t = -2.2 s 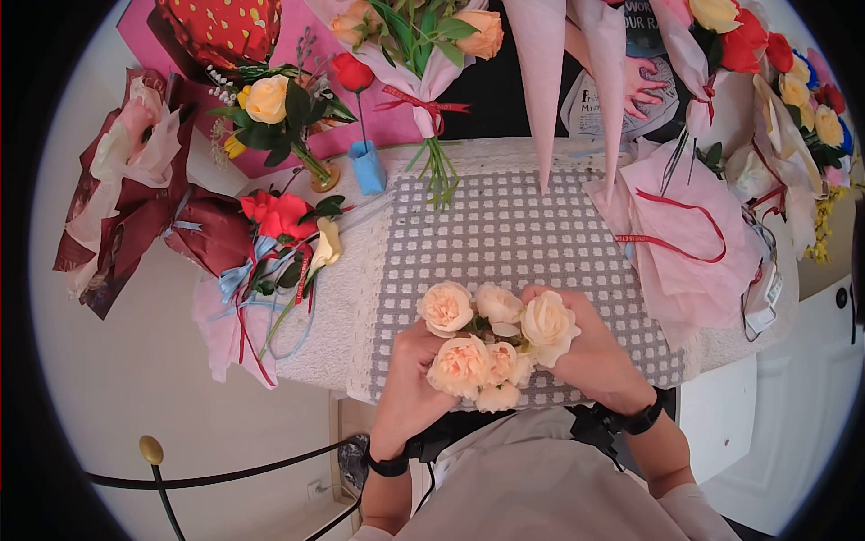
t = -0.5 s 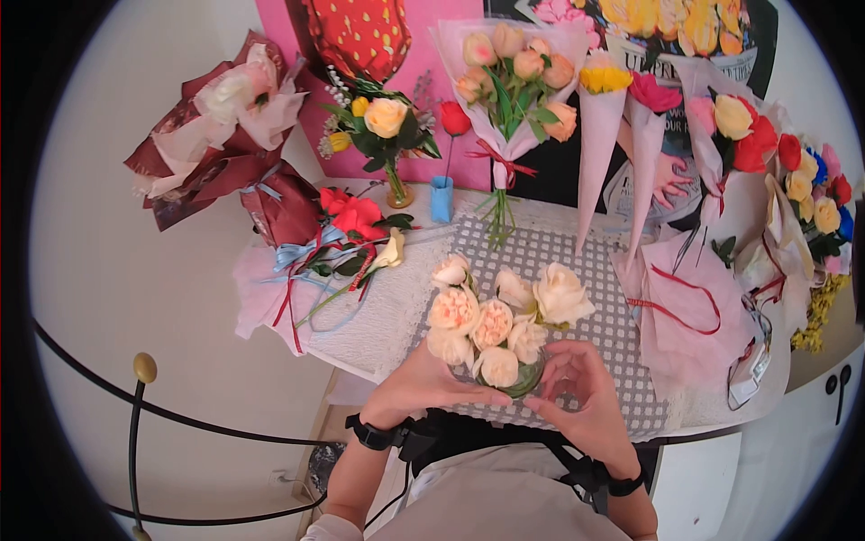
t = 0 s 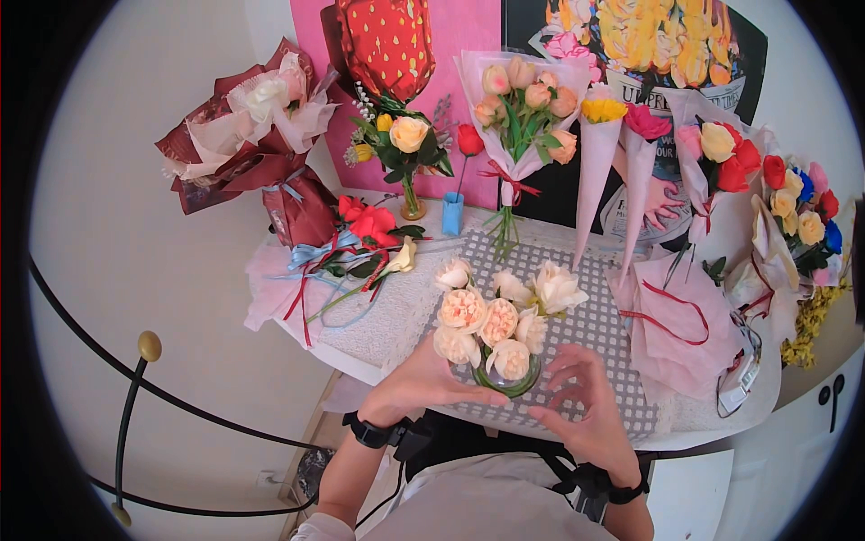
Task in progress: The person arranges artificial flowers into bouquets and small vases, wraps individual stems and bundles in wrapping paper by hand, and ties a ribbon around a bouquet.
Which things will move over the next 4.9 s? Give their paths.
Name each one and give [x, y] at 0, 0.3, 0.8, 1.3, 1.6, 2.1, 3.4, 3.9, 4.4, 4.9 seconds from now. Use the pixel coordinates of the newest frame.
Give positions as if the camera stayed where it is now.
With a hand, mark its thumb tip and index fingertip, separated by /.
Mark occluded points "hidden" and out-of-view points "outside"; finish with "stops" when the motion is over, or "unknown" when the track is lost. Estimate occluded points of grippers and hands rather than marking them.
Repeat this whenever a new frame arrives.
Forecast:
glass vase of peach roses: [497, 341] [500, 357] [489, 355] [480, 352] [476, 350] [478, 344] [484, 359] [486, 358] [468, 310] [443, 292]
large cream rose: [556, 287] [565, 313] [542, 337] [545, 323] [547, 328] [526, 337] [526, 360] [530, 359] [519, 301] [495, 279]
left hand: [504, 410]/[499, 317] [503, 418]/[505, 339] [491, 397]/[500, 340] [483, 366]/[488, 331] [477, 355]/[482, 344] [479, 345]/[484, 336] [490, 393]/[489, 346] [500, 387]/[495, 350] [494, 351]/[466, 311] [465, 330]/[420, 285]
right hand: [532, 414]/[558, 350] [557, 388]/[605, 300] [544, 358]/[540, 327] [538, 344]/[544, 312] [543, 347]/[548, 315] [535, 357]/[523, 324] [527, 383]/[523, 343] [522, 389]/[539, 326] [534, 381]/[563, 322] [533, 382]/[557, 328]

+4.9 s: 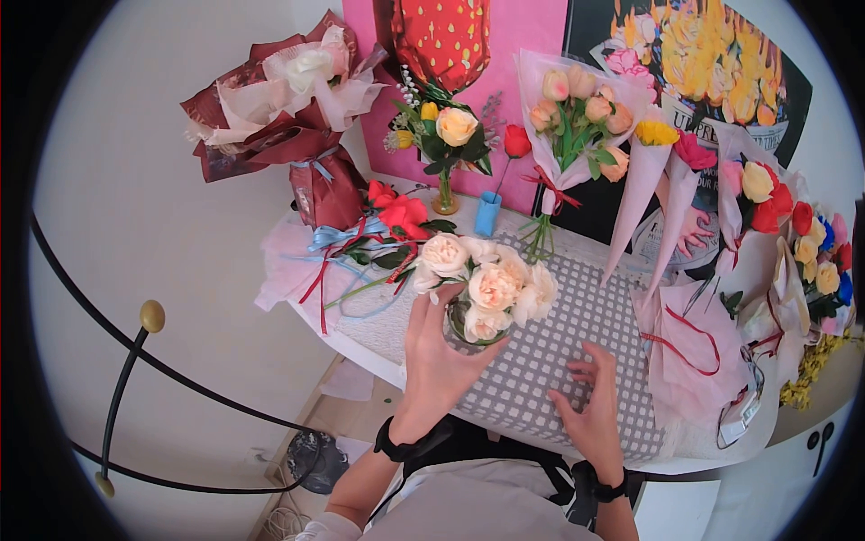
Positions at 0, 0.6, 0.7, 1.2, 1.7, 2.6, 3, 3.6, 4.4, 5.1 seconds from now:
glass vase of peach roses: [482, 298] [449, 292] [438, 287] [355, 193] [361, 167] [389, 158] stops
large cream rose: [537, 291] [517, 300] [503, 299] [402, 203] [392, 174] [413, 164] [421, 167] [414, 162] [414, 162] hidden
left hand: [499, 339]/[460, 288] [488, 345]/[449, 293] [475, 343]/[435, 294] [393, 250]/[366, 218] [384, 210]/[368, 174] [405, 192]/[395, 167] [411, 198]/[399, 166] [412, 196]/[394, 179] [388, 204]/[384, 179] [420, 207]/[408, 191]
right hand: [555, 396]/[586, 346] [555, 396]/[581, 347] [554, 396]/[581, 348] [556, 395]/[576, 349] [554, 394]/[571, 352] [553, 392]/[564, 359] [554, 389]/[562, 362] unknown

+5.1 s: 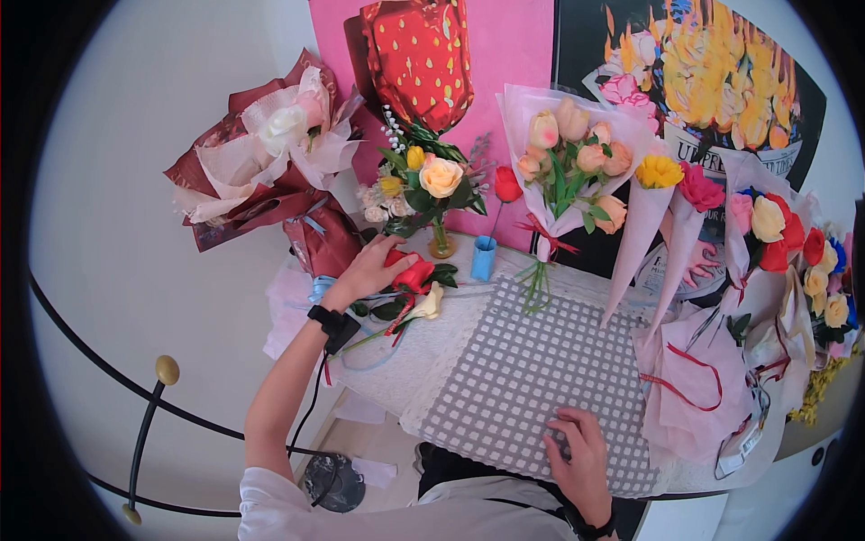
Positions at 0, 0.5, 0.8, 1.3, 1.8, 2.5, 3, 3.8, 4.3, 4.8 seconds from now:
left hand: [413, 259]/[401, 240] [445, 344]/[444, 308] [466, 395]/[468, 386] [470, 392]/[460, 393] [467, 396]/[454, 405] [448, 389]/[437, 404] [447, 387]/[435, 409] stops
right hand: [550, 441]/[557, 426] [557, 437]/[563, 420] [575, 434]/[579, 423] [567, 434]/[577, 441] [568, 436]/[582, 458] [557, 443]/[571, 462] [556, 440]/[570, 457] [571, 429]/[578, 413] [606, 306]/[642, 278] [607, 274]/[624, 250]

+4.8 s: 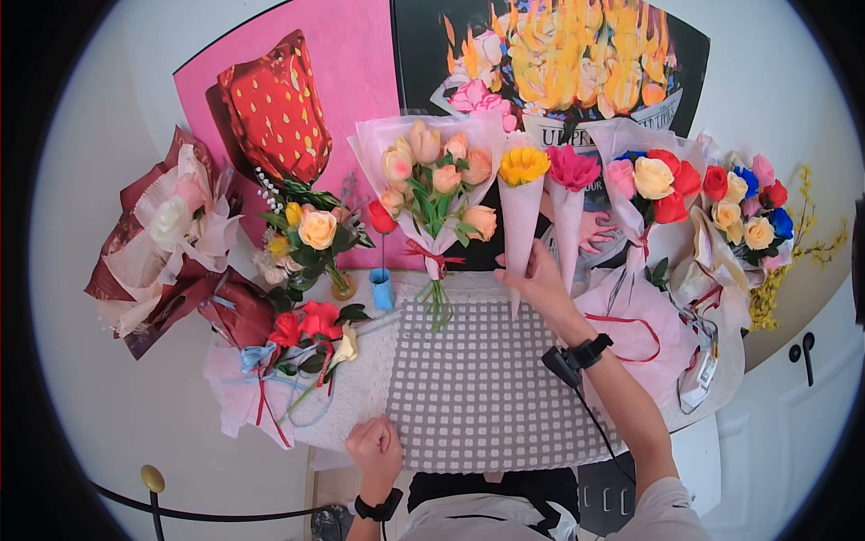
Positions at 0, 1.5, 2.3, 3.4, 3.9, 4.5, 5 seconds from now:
yellow sunflower stem: [524, 165] [510, 366] [488, 357] [478, 353] [487, 352] [497, 358] [502, 358]
pink wrapping paper sheet: [519, 229] [504, 426] [480, 415] [477, 413] [483, 410] stops
magenta flower in pink paper cone: [568, 222] [568, 222] [568, 222] [569, 323] [563, 319] stops
left hand: [386, 419]/[382, 445] [515, 450]/[501, 399] [496, 415]/[492, 406] [490, 420]/[486, 397] [497, 425]/[481, 395] [493, 432]/[480, 395] [501, 431]/[486, 389]
right hand: [498, 274]/[511, 245] [491, 470]/[480, 460] [554, 387]/[565, 359] [569, 364]/[579, 327] [493, 429]/[505, 409] [484, 421]/[495, 414] [498, 426]/[489, 411]

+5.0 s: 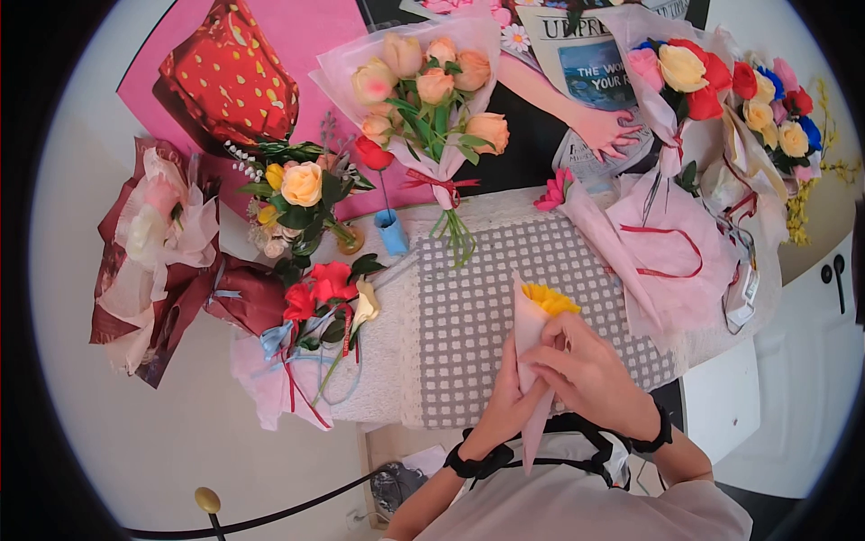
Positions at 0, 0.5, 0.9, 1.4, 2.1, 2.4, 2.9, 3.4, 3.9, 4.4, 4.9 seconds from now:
yellow sunflower stem: [549, 299] [540, 306] [517, 323] [501, 310] [546, 294] [557, 300] [550, 293] [544, 294] [532, 291] [542, 289] [533, 277]
pink wrapping paper sheet: [534, 362] [541, 377] [542, 389] [543, 370] [553, 366] [555, 369] [556, 367] [549, 370] [542, 369] [546, 368] [545, 360]
left hand: [550, 374]/[527, 327] [522, 364]/[520, 326] [514, 356]/[525, 339] [512, 342]/[518, 327] [544, 367]/[526, 323] [546, 368]/[521, 324] [542, 360]/[510, 320] [540, 359]/[513, 320] [534, 360]/[507, 320] [543, 369]/[510, 320] [547, 370]/[506, 317]
right hand: [547, 373]/[535, 358] [544, 372]/[542, 364] [546, 393]/[537, 378] [568, 398]/[560, 382] [566, 372]/[560, 361] [576, 382]/[564, 369] [591, 397]/[582, 394] [733, 303]/[736, 296] [751, 301]/[749, 305] [747, 298]/[751, 297] [750, 298]/[759, 292]

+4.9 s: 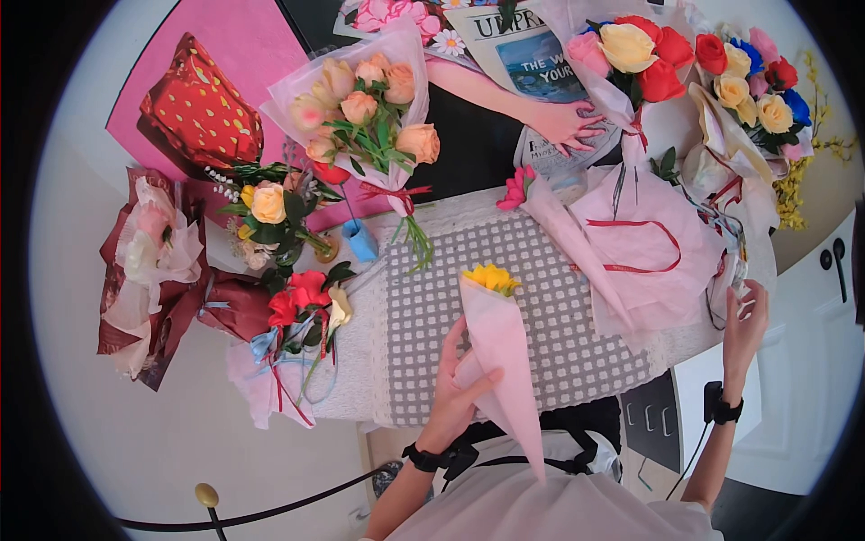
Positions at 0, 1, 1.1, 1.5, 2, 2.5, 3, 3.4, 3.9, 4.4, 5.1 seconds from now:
yellow sunflower stem: [491, 279] [464, 283] [475, 277] [511, 255] [507, 261] [525, 238] [595, 197] [592, 219] stops
pink wrapping paper sheet: [501, 361] [505, 364] [502, 371] [504, 359] [500, 365] [507, 357] [483, 370] [497, 368] [501, 365] [511, 399] [529, 362]
left hand: [500, 372]/[464, 319] [462, 387]/[430, 344] [460, 389]/[440, 350] [444, 398]/[457, 382] [431, 404]/[438, 387] [447, 404]/[432, 384] [439, 436]/[418, 420] [487, 446]/[492, 436] [468, 457]/[470, 455] [438, 383]/[400, 335] [437, 389]/[439, 389]
right hand: [735, 291]/[745, 284] [558, 378]/[559, 348] [555, 380]/[553, 352] [572, 361]/[575, 328] [550, 379]/[563, 366] [596, 371]/[603, 367] [652, 330]/[654, 330] [623, 348]/[634, 332] [592, 355]/[589, 345] [585, 346]/[570, 344] [603, 346]/[599, 349]

